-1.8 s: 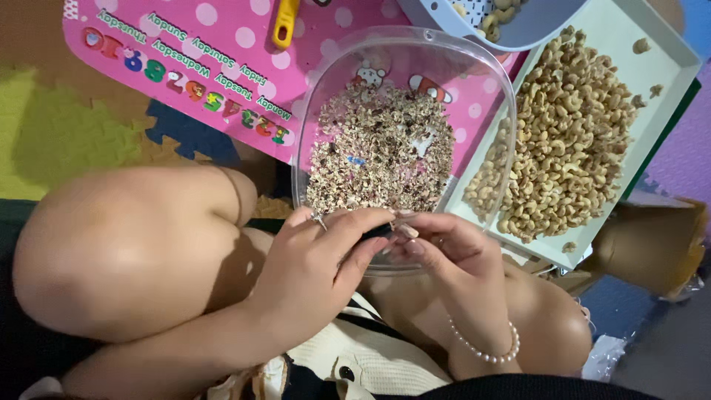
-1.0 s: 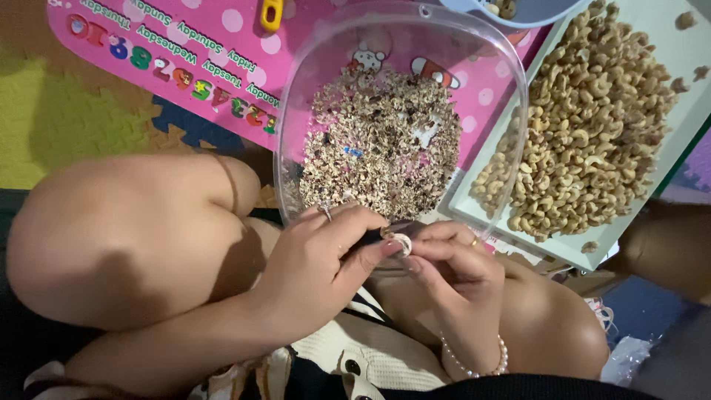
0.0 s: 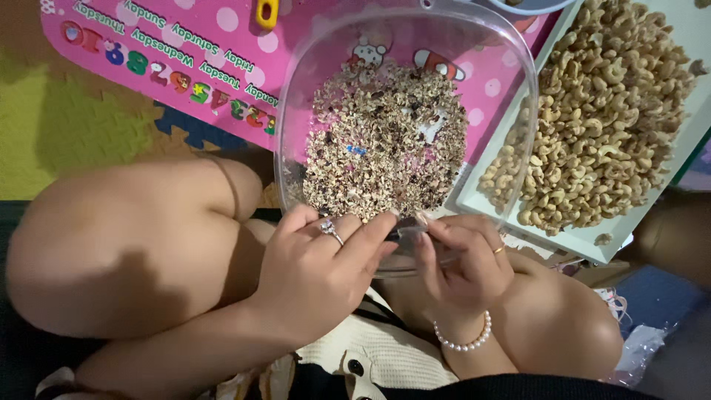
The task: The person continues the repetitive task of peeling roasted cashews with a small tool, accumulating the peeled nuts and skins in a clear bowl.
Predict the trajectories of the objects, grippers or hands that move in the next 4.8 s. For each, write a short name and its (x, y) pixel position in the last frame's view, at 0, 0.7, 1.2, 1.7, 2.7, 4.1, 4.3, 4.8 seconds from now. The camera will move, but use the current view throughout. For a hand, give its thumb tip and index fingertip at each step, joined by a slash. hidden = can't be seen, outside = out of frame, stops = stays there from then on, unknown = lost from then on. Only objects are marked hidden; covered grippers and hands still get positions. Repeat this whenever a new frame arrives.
small black-handled peeling knife: (402, 229) (403, 225) (391, 212) (401, 222) (397, 221) (398, 233) (406, 242) (409, 233)
left hand: (395, 244)/(393, 215) (397, 235)/(395, 205) (383, 217)/(384, 189) (393, 231)/(396, 203) (393, 231)/(398, 202) (390, 243)/(400, 210) (400, 252)/(404, 218) (403, 245)/(408, 208)
right hand: (423, 228)/(431, 225) (422, 225)/(431, 228) (422, 222)/(430, 227) (419, 223)/(428, 225) (418, 226)/(428, 228) (420, 236)/(429, 236) stops

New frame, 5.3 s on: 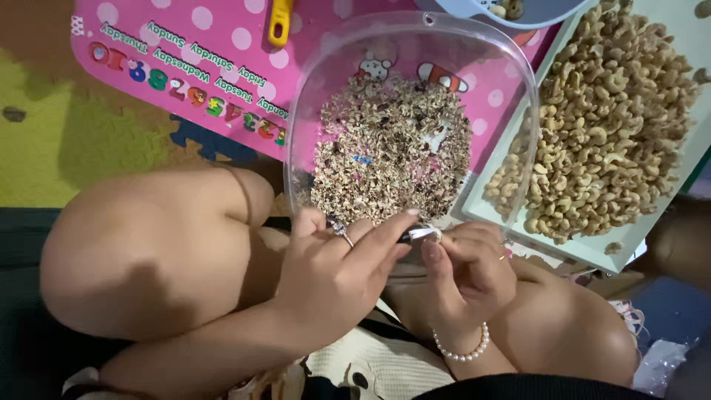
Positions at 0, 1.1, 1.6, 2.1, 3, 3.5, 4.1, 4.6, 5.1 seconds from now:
small black-handled peeling knife: (411, 234) (417, 236) (406, 229) (398, 242) (408, 241) (412, 243) (412, 242) (407, 237) (408, 246)
cashew nut: (435, 234) (436, 233) (435, 236) (413, 240) (430, 238) (431, 239) stops
left hand: (407, 241)/(413, 212) (410, 246)/(416, 216) (403, 236)/(417, 209) (409, 253)/(406, 228) (409, 249)/(401, 227) (407, 251)/(405, 228) stops
right hand: (432, 242)/(435, 244) (434, 242)/(436, 249) (437, 245)/(439, 252) (414, 241)/(427, 243) (423, 243)/(434, 249) (422, 246)/(434, 246) (421, 246)/(436, 248) (422, 243)/(434, 249) (424, 248)/(432, 250)

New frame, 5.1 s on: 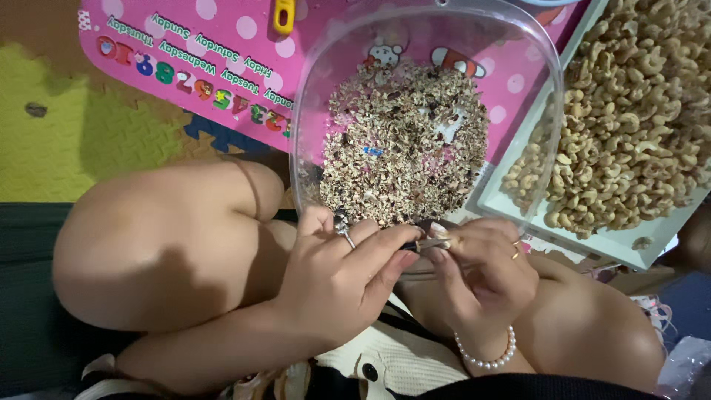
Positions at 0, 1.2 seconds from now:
cashew nut: (442, 241) (456, 246)
left hand: (409, 251)/(416, 228) (389, 262)/(407, 238)
right hand: (436, 246)/(444, 248) (448, 254)/(455, 239)

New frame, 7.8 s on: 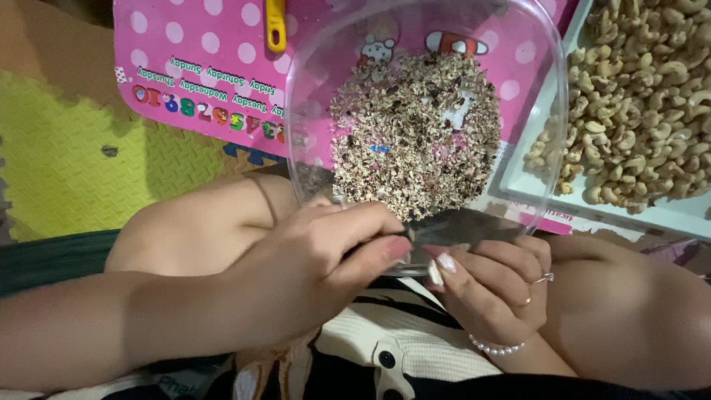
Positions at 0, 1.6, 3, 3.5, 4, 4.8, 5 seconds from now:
small black-handled peeling knife: (404, 234) (343, 192) (424, 237) (413, 250) (415, 250) (414, 224) (414, 234)
cashew nut: (435, 272) (382, 220) (442, 234) (447, 243) (445, 240) stops
left hand: (372, 245)/(343, 262) (377, 216)/(365, 219) (413, 251)/(397, 249) (407, 266)/(388, 253) (411, 256)/(379, 249) (404, 228)/(383, 231) (407, 238)/(382, 237)
right hand: (431, 270)/(446, 264) outside/(266, 384) (449, 246)/(449, 229) (441, 249)/(458, 243) (433, 240)/(450, 236) (434, 232)/(444, 234) (434, 229)/(447, 234)

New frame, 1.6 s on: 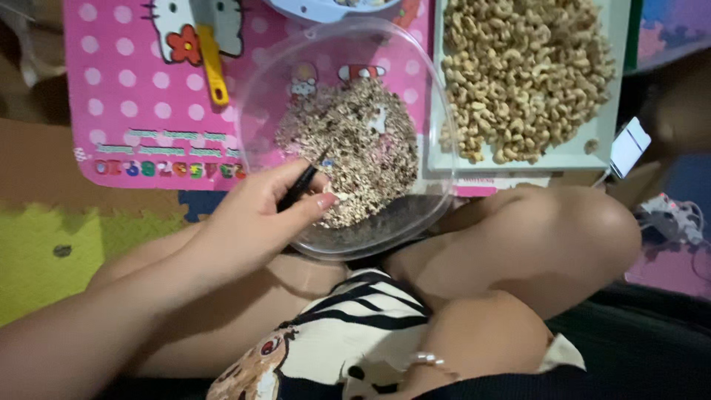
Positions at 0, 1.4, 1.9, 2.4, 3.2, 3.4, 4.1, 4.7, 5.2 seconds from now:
small black-handled peeling knife: (298, 187) (370, 202) (366, 218) (366, 216) (361, 199) (363, 205) (364, 211) (379, 216) (385, 220)
cashew nut: (334, 201) (385, 202) (390, 205) (390, 208) (387, 212) (388, 207) (389, 211) (401, 212) (405, 217)
left hand: (330, 198)/(322, 206) (363, 212)/(354, 222) (363, 228)/(348, 228) (364, 221)/(339, 224) (354, 204)/(339, 211) (359, 210)/(339, 216) (360, 219)/(340, 222) (378, 225)/(357, 217) (383, 221)/(360, 219)
right hand: outside/(268, 363) (393, 209)/(389, 196) (387, 212)/(397, 202) (383, 214)/(391, 200) (383, 210)/(389, 205) (381, 205)/(390, 202) (379, 212)/(389, 202) (391, 223)/(401, 212) (402, 230)/(407, 222)

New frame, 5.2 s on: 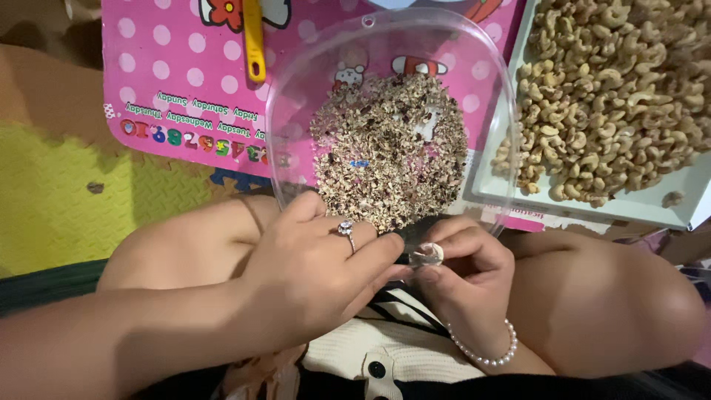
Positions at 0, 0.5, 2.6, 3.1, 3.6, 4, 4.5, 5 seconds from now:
small black-handled peeling knife: (410, 259) (404, 237) hidden hidden hidden hidden (428, 214) (430, 227)
cashew nut: (433, 252) (429, 241) hidden hidden hidden (463, 173) (453, 189) (456, 205)
left hand: (407, 260)/(382, 251) (399, 237)/(376, 237) (365, 203)/(335, 217) (390, 183)/(378, 198) (386, 181)/(391, 207) (370, 180)/(393, 204) (420, 237)/(428, 234) (423, 246)/(430, 247)

